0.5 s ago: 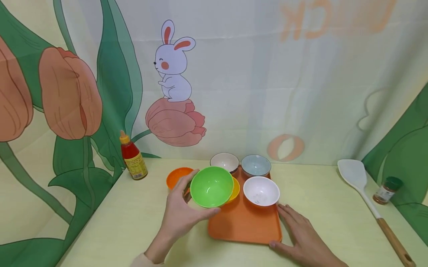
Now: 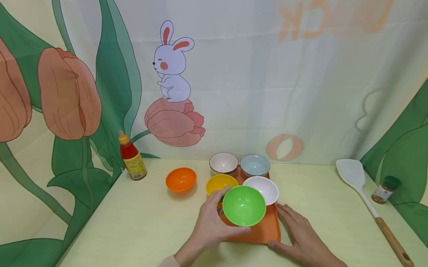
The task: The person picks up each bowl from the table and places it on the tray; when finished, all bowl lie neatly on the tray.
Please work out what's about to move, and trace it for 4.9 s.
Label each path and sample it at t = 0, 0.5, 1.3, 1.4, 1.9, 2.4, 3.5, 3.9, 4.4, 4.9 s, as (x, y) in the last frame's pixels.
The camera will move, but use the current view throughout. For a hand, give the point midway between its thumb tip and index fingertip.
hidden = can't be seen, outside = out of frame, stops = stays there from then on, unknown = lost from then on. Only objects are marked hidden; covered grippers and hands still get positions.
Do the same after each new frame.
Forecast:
green bowl: (244, 206) (258, 223) stops
left hand: (239, 200) (254, 215) (256, 215) (256, 215) (255, 211) (239, 188) (186, 161) (179, 166) (180, 173) (180, 176)

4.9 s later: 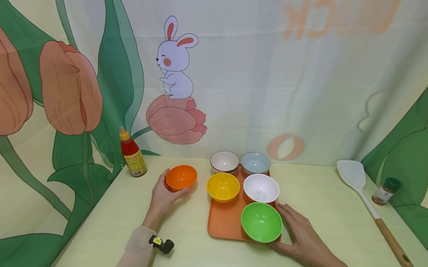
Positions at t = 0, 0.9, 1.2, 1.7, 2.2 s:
orange bowl: (181, 179) (181, 171) (187, 167) (201, 175) (213, 202)
left hand: (181, 174) (181, 167) (187, 164) (199, 171) (211, 194)

